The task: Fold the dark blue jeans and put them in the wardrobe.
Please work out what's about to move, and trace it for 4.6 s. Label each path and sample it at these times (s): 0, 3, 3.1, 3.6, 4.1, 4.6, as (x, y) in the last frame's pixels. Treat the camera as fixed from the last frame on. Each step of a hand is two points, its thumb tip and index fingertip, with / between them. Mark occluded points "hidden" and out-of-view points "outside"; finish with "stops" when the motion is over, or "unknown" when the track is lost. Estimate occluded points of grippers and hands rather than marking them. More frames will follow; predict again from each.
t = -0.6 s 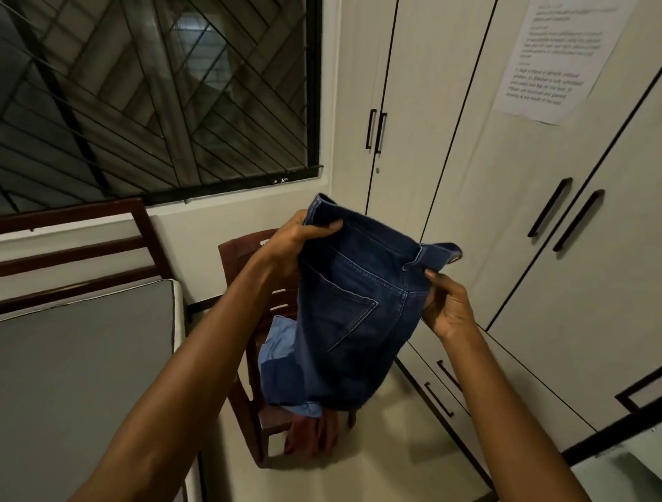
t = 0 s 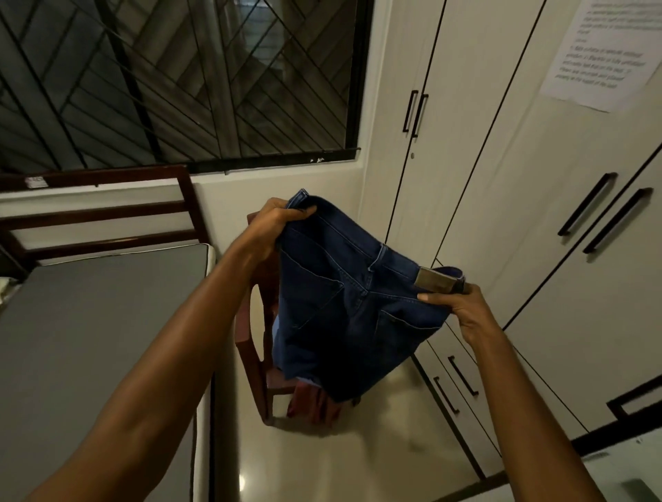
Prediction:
dark blue jeans: (352, 305) hidden hidden hidden outside outside

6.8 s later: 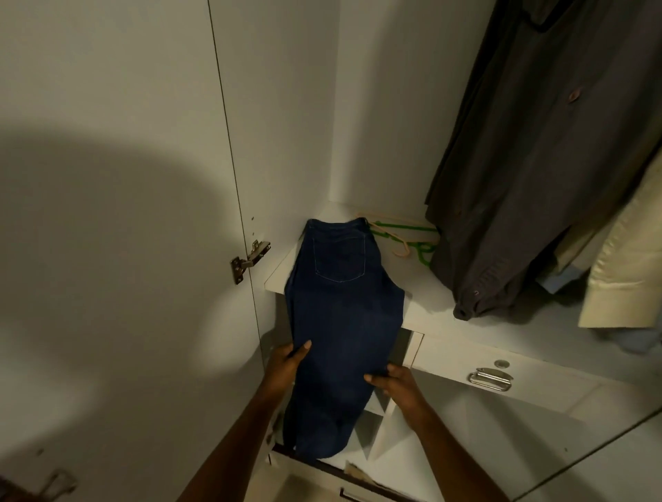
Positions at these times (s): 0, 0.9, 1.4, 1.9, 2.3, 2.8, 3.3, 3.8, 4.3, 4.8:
dark blue jeans: (339, 331) (335, 348) (331, 357) (329, 359) (329, 350) (329, 356) (328, 350) (328, 354) (328, 400) (337, 405)
left hand: (312, 343)/(317, 341) (318, 360)/(325, 357) (317, 372)/(316, 354) (312, 361)/(311, 362) (316, 364)/(310, 367) (298, 349)/(306, 349) (298, 350)/(299, 354) (298, 357)/(275, 332) outside/(312, 501) outside
right hand: (365, 385)/(367, 370) (352, 433)/(348, 410) (353, 427)/(354, 418) (334, 433)/(352, 401) (339, 427)/(346, 408) (344, 432)/(350, 404) (348, 423)/(345, 411) (318, 455)/(326, 440) (337, 494)/(336, 468) outside

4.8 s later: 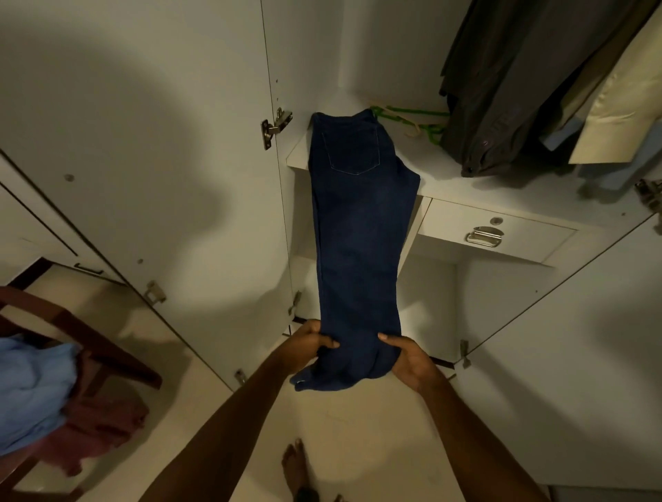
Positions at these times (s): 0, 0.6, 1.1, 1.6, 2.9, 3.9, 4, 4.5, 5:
dark blue jeans: (359, 248) (364, 293) (366, 289) (367, 280) (382, 256) (367, 162) (367, 162) (359, 174) (360, 162)
left hand: (336, 349)/(339, 342) (363, 406)/(362, 392) (358, 371)/(353, 358) (365, 404)/(360, 398) (344, 334)/(366, 286) (335, 78)/(349, 78) (331, 82)/(340, 92) (317, 103)/(321, 117) (328, 154)/(308, 146)
right hand: (375, 341)/(365, 334) (380, 398)/(378, 381) (402, 398)/(393, 389) (408, 381)/(404, 377) (438, 323)/(433, 307) (410, 77)/(410, 76) (392, 80)/(394, 87) (371, 112)/(366, 115) (393, 126)/(399, 126)

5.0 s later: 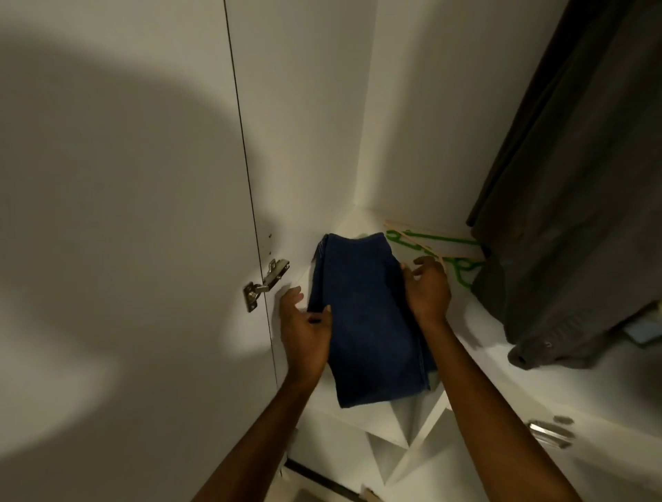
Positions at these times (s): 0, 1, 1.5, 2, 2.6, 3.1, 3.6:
dark blue jeans: (369, 321) (366, 356) (367, 357) (368, 341) (368, 339) (367, 345) (369, 348)
peach plastic hanger: (422, 244) (422, 244) (422, 244) (422, 244) (432, 262) (426, 264) (434, 240)
left hand: (329, 313)/(305, 300) (352, 413)/(345, 398) (350, 470)/(345, 447) (354, 434)/(341, 419) (352, 396)/(340, 385) (354, 404)/(351, 399) (360, 412)/(352, 390)
right hand: (412, 275)/(420, 274) (414, 447)/(410, 429) (412, 431)/(420, 442) (452, 289)/(449, 275) (447, 286)/(455, 283) (427, 281)/(438, 276) (455, 252)/(454, 250)

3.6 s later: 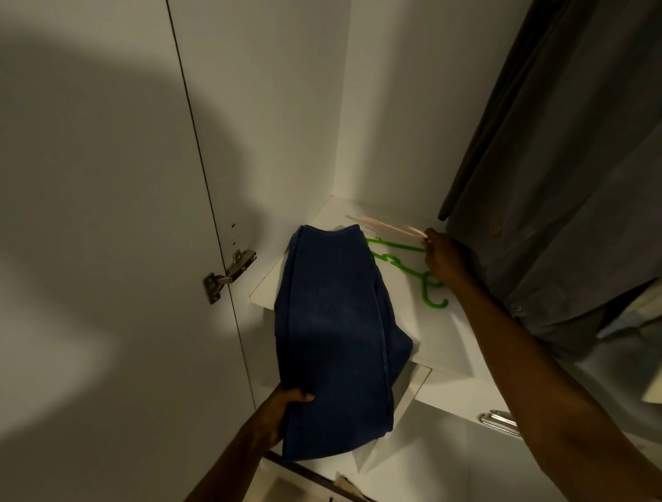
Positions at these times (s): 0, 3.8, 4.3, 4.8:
dark blue jeans: (337, 340) hidden (351, 273) (343, 272)
peach plastic hanger: (409, 232) hidden hidden (340, 290)

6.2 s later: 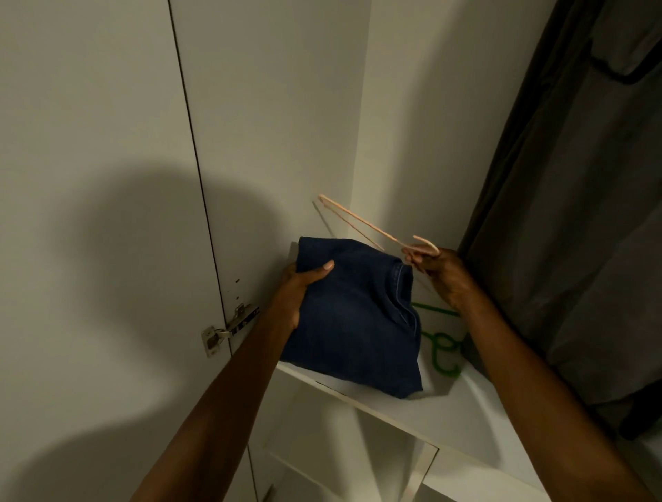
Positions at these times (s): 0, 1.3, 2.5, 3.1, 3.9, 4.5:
dark blue jeans: (352, 316) (346, 312) (346, 344) (340, 340) (348, 326) (347, 328)
peach plastic hanger: (393, 244) (388, 234) (360, 306) (350, 354) (353, 379) (364, 359)
left hand: (336, 262)/(325, 262) (324, 249)/(324, 253) (316, 299)/(308, 305) (339, 285)/(332, 268) (365, 288)/(353, 267) (361, 301)/(352, 277)
right hand: (416, 262)/(407, 252) (413, 235)/(404, 228) (380, 317)/(373, 305) (372, 359)/(365, 349) (364, 390)/(355, 380) (385, 363)/(381, 348)

